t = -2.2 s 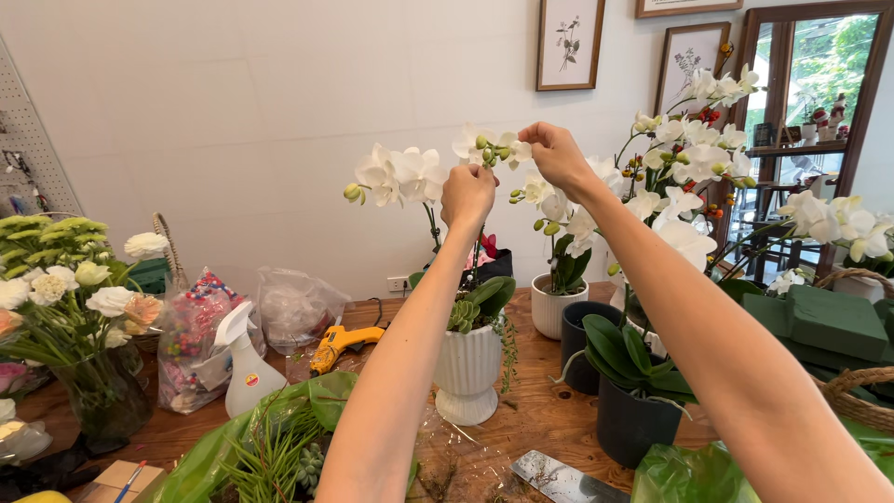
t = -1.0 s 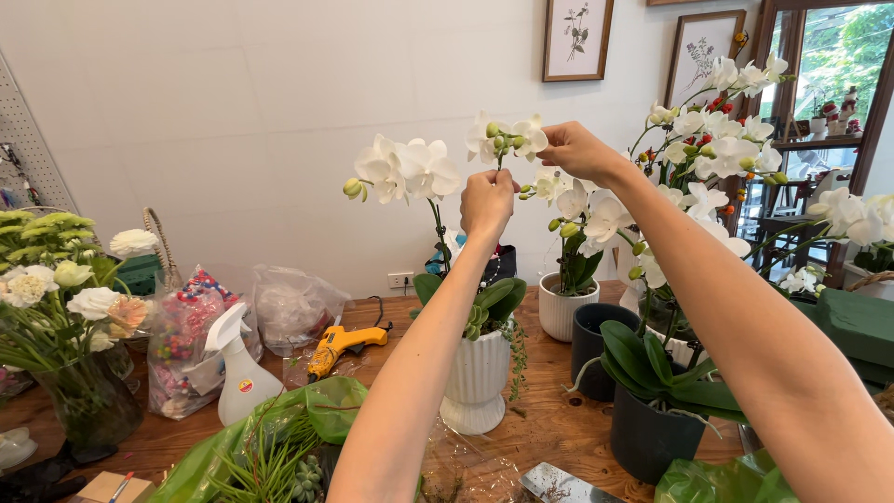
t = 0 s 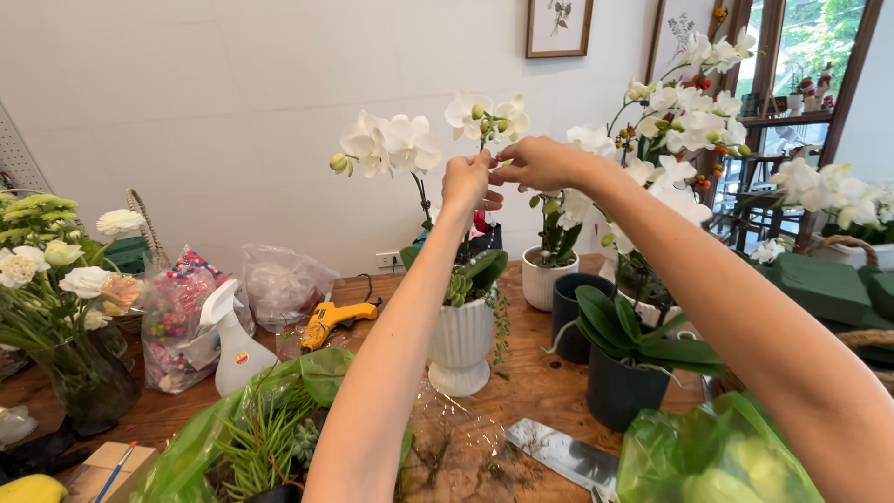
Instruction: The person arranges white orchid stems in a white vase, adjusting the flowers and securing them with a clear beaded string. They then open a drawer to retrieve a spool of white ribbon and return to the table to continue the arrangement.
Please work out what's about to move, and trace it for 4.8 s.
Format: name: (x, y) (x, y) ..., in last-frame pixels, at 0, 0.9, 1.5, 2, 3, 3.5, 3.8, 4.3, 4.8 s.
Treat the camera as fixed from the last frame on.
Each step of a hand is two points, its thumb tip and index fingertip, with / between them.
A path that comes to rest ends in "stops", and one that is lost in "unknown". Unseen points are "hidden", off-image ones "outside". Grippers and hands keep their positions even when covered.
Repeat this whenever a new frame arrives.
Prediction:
clear beaded string: (490, 182) (472, 216) (491, 252) (501, 258) (509, 273) (519, 273) (521, 263) (513, 272) (509, 279)
left hand: (493, 150)/(502, 163) (475, 180)/(483, 185) (491, 273)/(500, 276) (529, 280)/(531, 279) (538, 328)/(515, 297) (485, 475)/(465, 427) outside outside outside
right hand: (488, 179)/(488, 174) (484, 188)/(477, 157) (502, 199)/(487, 200) (496, 231)/(482, 224) (496, 235)/(490, 238) (517, 223)/(515, 227) (522, 220)/(517, 229) (521, 230)/(513, 238) (506, 243)/(506, 246)

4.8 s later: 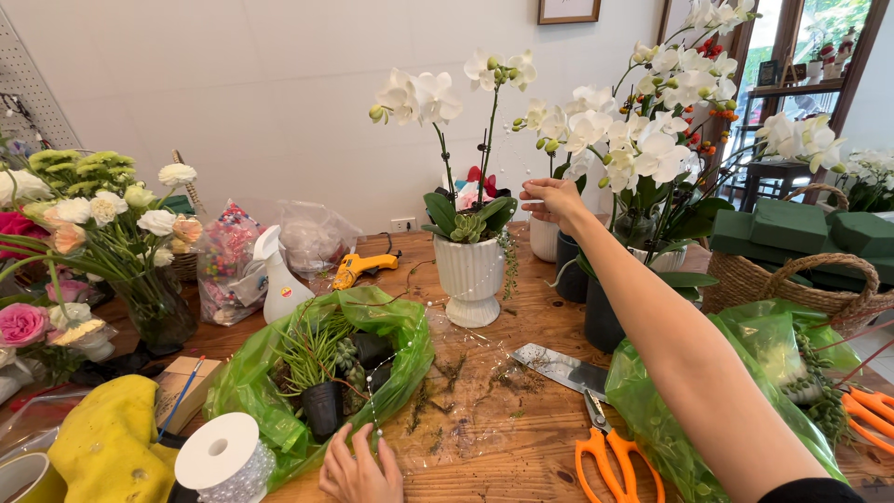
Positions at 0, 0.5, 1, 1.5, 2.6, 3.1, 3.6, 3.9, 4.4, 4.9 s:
clear beaded string: (520, 214) (523, 214) (517, 230) (512, 221) (510, 217) (514, 221) (513, 221) (509, 228) (511, 232) (509, 271)
left hand: (382, 446)/(373, 434) (383, 446)/(372, 433) (383, 447)/(372, 434) (384, 445)/(373, 432) (386, 443)/(374, 430) (385, 444)/(373, 432) (385, 445)/(373, 432) (385, 445)/(373, 432) (529, 268)/(518, 257) (518, 287)/(520, 286)
right hand: (518, 183)/(517, 186) (520, 204)/(517, 204) (523, 224)/(521, 218) (514, 214)/(515, 210) (501, 221)/(504, 212) (509, 217)/(515, 209) (507, 219)/(512, 212) (503, 226)/(505, 216) (500, 217)/(507, 203) (590, 476)/(592, 426)

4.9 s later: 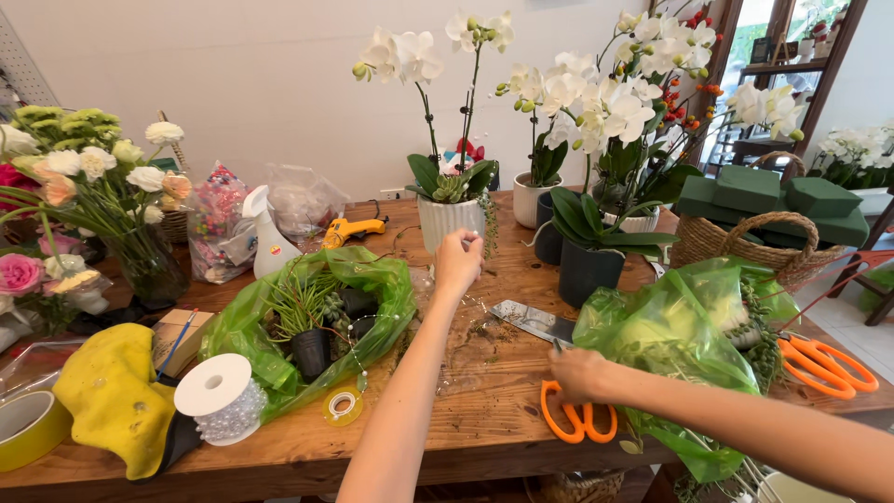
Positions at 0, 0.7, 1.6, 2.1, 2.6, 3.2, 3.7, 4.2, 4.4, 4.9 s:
orange-handled scissors: (573, 397) (546, 367) (518, 199) (508, 213) (524, 311) (533, 360) (528, 341) (529, 325) (526, 313) (526, 313)
clear beaded string: (478, 228) (486, 230) (485, 214) (483, 215) (483, 136) (483, 136) (483, 136) (483, 136) (483, 136) (480, 113)
left hand: (485, 242)/(488, 242) (491, 272)/(493, 276) (499, 282)/(507, 287) (497, 280)/(506, 286) (354, 162)/(381, 170) (139, 97)/(170, 125) (96, 123)/(110, 158) (278, 209)/(282, 219) (404, 178)/(406, 183) (474, 63)/(469, 76)
right hand: (546, 412)/(552, 371) (542, 372)/(550, 349) (501, 208)/(521, 196) (490, 219)/(504, 216) (512, 322)/(517, 309) (523, 373)/(545, 363) (515, 349)/(527, 353) (520, 328)/(535, 334) (490, 258)/(514, 266) (528, 25)/(516, 17)

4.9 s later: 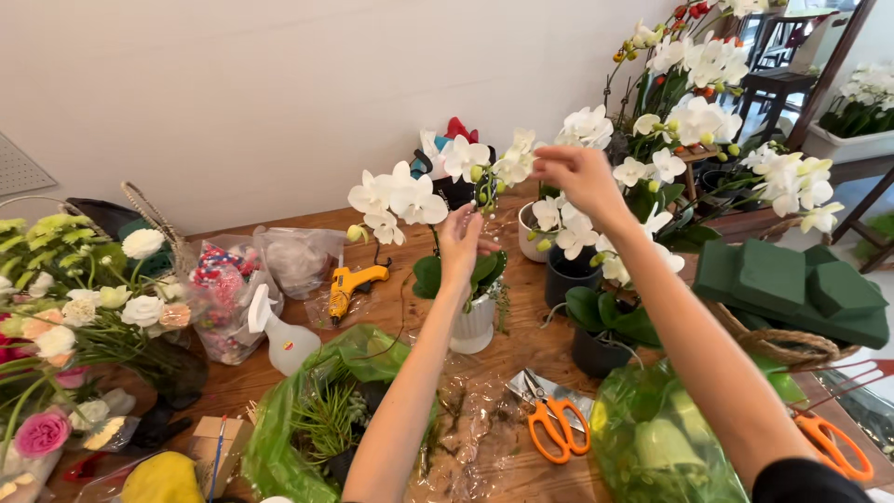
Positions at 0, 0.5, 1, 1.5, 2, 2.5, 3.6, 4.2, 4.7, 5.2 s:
clear beaded string: (489, 204) (494, 208) (485, 218) (482, 222) (483, 222) (477, 228) (499, 225) (505, 216) stops
left hand: (485, 207)/(478, 200) (489, 203)/(499, 207) (476, 229)/(494, 231) (469, 231)/(488, 233) (471, 233)/(490, 234) (471, 238)/(490, 237) (504, 232)/(508, 230) (522, 224)/(522, 225) (536, 227)/(536, 225) (532, 230)/(533, 230)
right hand: (545, 167)/(530, 149) (482, 209)/(478, 193) (483, 162)/(477, 156) (476, 164)/(473, 158) (480, 166)/(469, 149) (474, 164)/(456, 134) (507, 210)/(500, 205) (492, 195)/(493, 192) (464, 188)/(479, 168) (464, 179)/(465, 157)

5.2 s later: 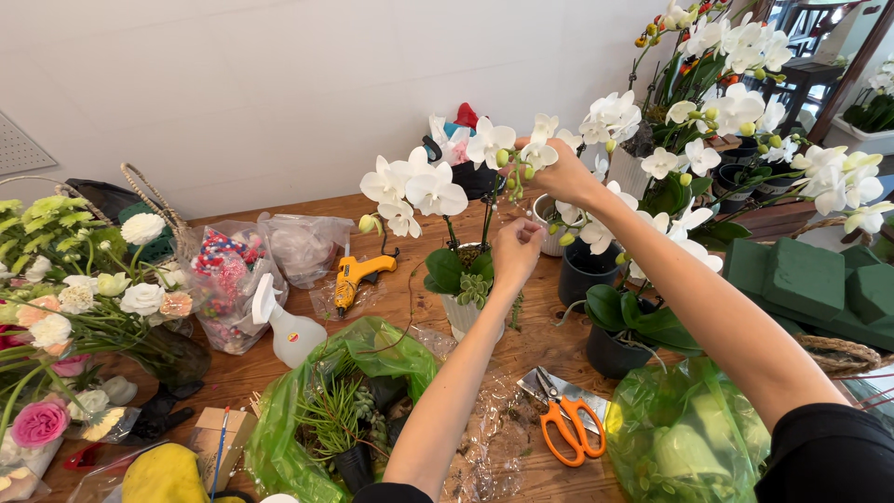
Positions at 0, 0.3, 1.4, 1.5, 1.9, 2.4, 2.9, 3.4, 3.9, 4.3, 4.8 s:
clear beaded string: (522, 211) (520, 212) (516, 213) (517, 215) (513, 217) (518, 220) (515, 222) (514, 223) (513, 224) (516, 225) (536, 224)
left hand: (550, 226)/(550, 226) (544, 228)/(546, 228) (542, 232)/(544, 231) (539, 237)/(540, 233) (498, 279)/(501, 265) (498, 294)/(503, 281) (493, 307)/(488, 287) (545, 294)/(549, 270) (527, 329)/(523, 297) (505, 354)/(513, 345) (509, 356)/(521, 351)
right hand: (481, 169)/(482, 146) (485, 170)/(495, 151) (505, 165)/(502, 163) (499, 165)/(496, 163) (505, 168)/(502, 161) (504, 169)/(499, 156) (506, 173)/(498, 155) (508, 171)/(503, 179) (512, 166)/(506, 180) (516, 170)/(509, 181) (517, 174)/(531, 182)

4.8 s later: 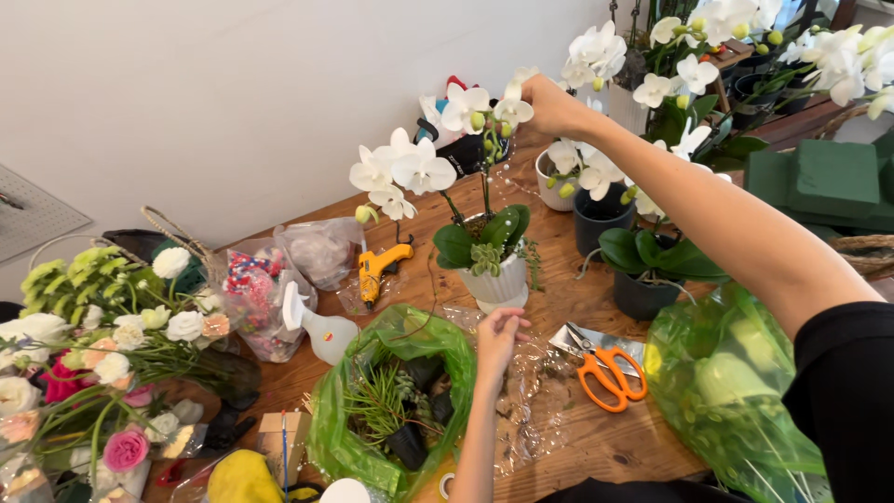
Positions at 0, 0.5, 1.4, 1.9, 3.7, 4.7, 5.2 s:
clear beaded string: (508, 182) (509, 186) (498, 184) (507, 200) hidden hidden hidden
left hand: (519, 317)/(529, 310) (527, 316)/(538, 309) (537, 324)/(547, 316) (515, 376)/(525, 370) outside (507, 444)/(497, 436) (502, 446)/(498, 442)
right hand: (480, 137)/(495, 141) (489, 134)/(488, 140) (459, 129)/(458, 119) (525, 171)/(525, 106) (584, 447)/(580, 460) (561, 478)/(574, 478) (556, 476)/(591, 487)

